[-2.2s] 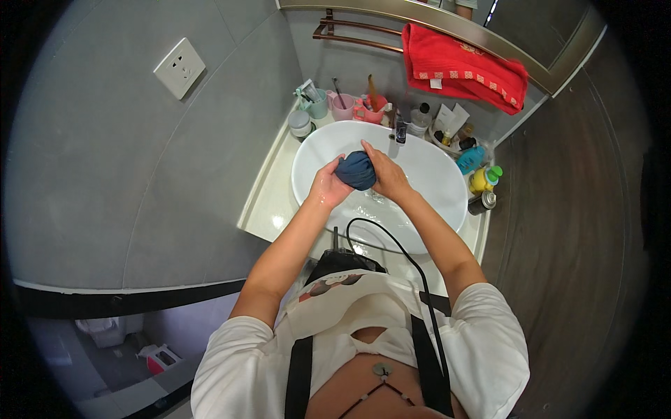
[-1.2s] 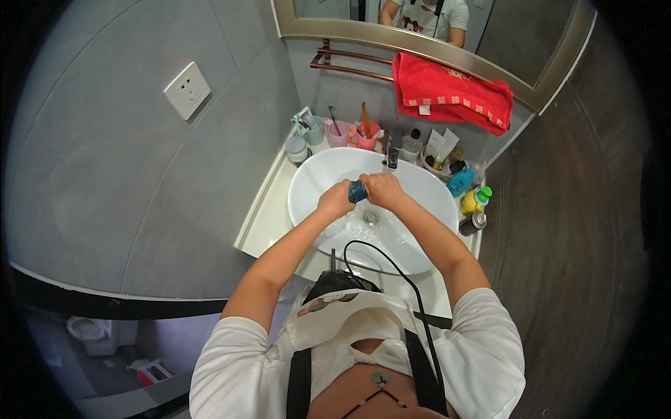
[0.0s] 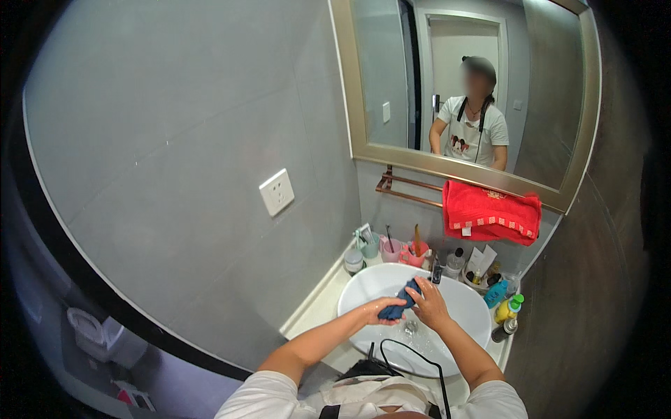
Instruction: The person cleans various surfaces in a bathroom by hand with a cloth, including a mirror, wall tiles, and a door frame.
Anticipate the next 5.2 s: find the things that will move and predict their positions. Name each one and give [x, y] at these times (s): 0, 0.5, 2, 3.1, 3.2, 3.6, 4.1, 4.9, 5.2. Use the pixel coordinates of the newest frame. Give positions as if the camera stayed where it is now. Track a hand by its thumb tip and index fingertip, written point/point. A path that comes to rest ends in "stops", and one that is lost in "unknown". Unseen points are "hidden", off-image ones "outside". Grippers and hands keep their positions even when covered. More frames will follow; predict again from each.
blue cleaning cloth: [402, 301] [404, 308] [408, 300] [388, 272] [395, 276] [421, 271] [445, 268] [522, 117] [512, 132]
left hand: [404, 301]/[405, 306] [401, 319]/[401, 313] [401, 314]/[399, 294] [392, 222]/[396, 240] [398, 230]/[404, 244] [399, 259]/[405, 264] [450, 228]/[452, 230] [508, 54]/[516, 63] [516, 77]/[521, 85]
right hand: [416, 308]/[409, 290] [413, 304]/[412, 301] [418, 300]/[416, 299] [414, 278]/[415, 261] [405, 277]/[404, 265] [432, 257]/[427, 242] [448, 241]/[463, 206] [537, 119]/[526, 121] [517, 141]/[514, 144]

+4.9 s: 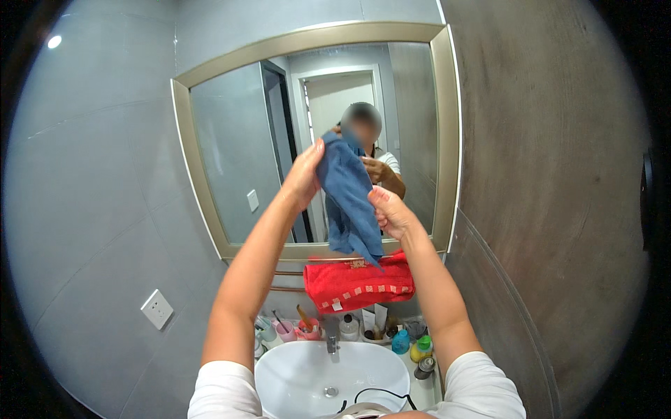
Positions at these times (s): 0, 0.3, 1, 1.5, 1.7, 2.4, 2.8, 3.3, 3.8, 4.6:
blue cleaning cloth: [349, 197] [345, 213] [422, 156] [430, 125] [423, 200] [418, 135] [305, 110] [385, 140] [352, 75] [379, 81]
left hand: [320, 138]/[336, 140] [337, 157]/[351, 159] [389, 147]/[396, 151] [366, 167]/[362, 156] [337, 190]/[336, 179] [288, 182]/[286, 167] [241, 176]/[237, 167] [247, 166]/[239, 152] [224, 166]/[221, 155] [204, 174]/[199, 163]
right hand: [369, 191]/[362, 195] [355, 217]/[354, 220] [417, 166]/[438, 138] [423, 128]/[425, 105] [422, 208]/[424, 185] [410, 132]/[422, 109] [291, 121]/[280, 99] [379, 145]/[378, 119] [320, 74]/[333, 56] [352, 76]/[364, 57]

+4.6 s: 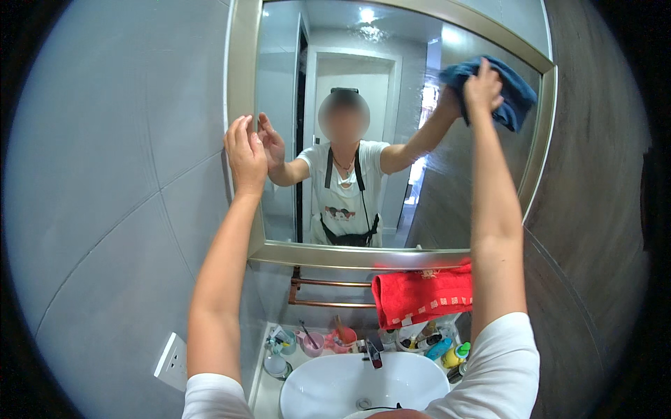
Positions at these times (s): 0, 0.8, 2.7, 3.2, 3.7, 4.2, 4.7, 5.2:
blue cleaning cloth: [493, 90] [353, 87] [317, 157] [442, 236] [487, 237] [329, 202] [486, 199] [438, 197]
left hand: [253, 135]/[249, 117] [239, 162]/[237, 142] [263, 208]/[256, 194] [285, 228]/[266, 213] [340, 219]/[331, 196] [286, 199]/[279, 183] [294, 201]/[283, 184] [306, 200]/[297, 181]
right hand: [468, 74]/[482, 61] [323, 101]/[345, 81] [296, 166]/[287, 141] [425, 244]/[427, 225] [481, 240]/[495, 216] [315, 229]/[316, 198] [474, 192]/[480, 177] [409, 201]/[412, 185]

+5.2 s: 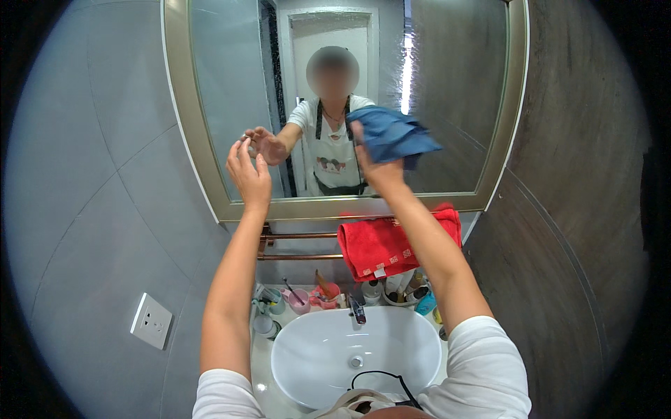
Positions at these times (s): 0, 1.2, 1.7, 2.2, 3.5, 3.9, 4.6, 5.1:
blue cleaning cloth: [392, 136] [324, 70] [338, 182] [499, 209] [275, 257] [164, 196] [79, 158] [171, 144]
left hand: [259, 157]/[247, 140] [221, 167]/[209, 149] [236, 203]/[228, 184] [266, 266]/[264, 250] [147, 319]/[138, 302] [68, 308]/[62, 287] [41, 291]/[33, 273] [37, 285]/[32, 269]
right hand: [359, 143]/[361, 127] [290, 91]/[295, 69] [337, 199]/[332, 185] [494, 215]/[491, 187] [271, 261]/[264, 225] [148, 207]/[145, 165] [69, 174]/[55, 134] [155, 140]/[163, 109]

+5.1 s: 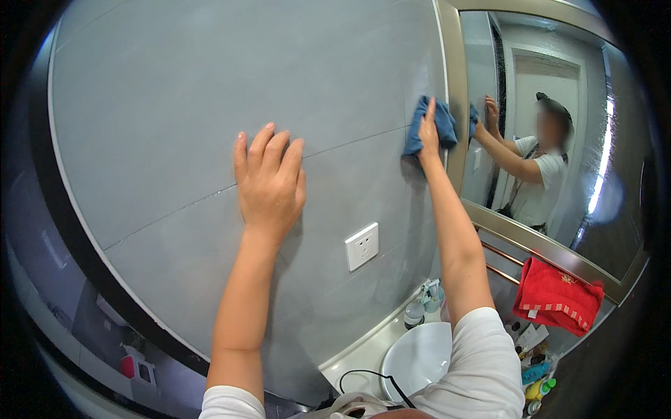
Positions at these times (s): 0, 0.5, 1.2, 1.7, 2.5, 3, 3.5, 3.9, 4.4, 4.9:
blue cleaning cloth: [431, 128] [361, 109] [96, 160] [172, 331] [168, 267] [278, 229] [300, 237] [365, 291] [373, 175] [443, 159]
left hand: [290, 157]/[297, 143] [165, 189]/[168, 160] [66, 264]/[59, 236] [68, 278]/[78, 244] [122, 321]/[113, 289] [205, 324]/[204, 299] [233, 309]/[234, 284] [294, 302]/[299, 286] [329, 277]/[334, 260] [344, 263]/[347, 245]
right hand: [418, 118]/[432, 97] [333, 111]/[336, 93] [51, 148]/[52, 94] [162, 343]/[153, 333] [150, 278]/[137, 259] [254, 231]/[249, 211] [273, 247]/[264, 218] [352, 288]/[362, 268] [346, 211]/[339, 177] [424, 148]/[436, 131]

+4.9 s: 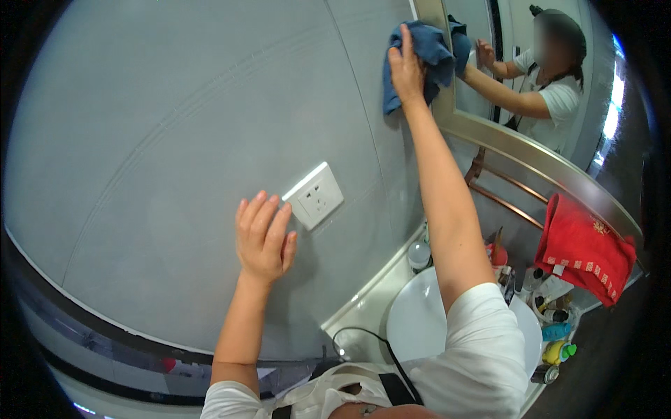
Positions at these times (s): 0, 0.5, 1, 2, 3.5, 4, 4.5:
blue cleaning cloth: [421, 61] [372, 193] [391, 187] [287, 283] [233, 343] [220, 343] [200, 354]
left hand: [290, 230]/[287, 205] [281, 224]/[283, 206] [298, 266]/[303, 254] [243, 326]/[236, 319] [171, 360]/[173, 353] [147, 374]/[149, 369] [148, 368]/[151, 364]
right hand: [389, 50]/[404, 27] [342, 199]/[358, 169] [377, 180]/[387, 158] [266, 306]/[252, 290] [227, 354]/[216, 349] [212, 341]/[198, 335] [193, 351]/[183, 340]

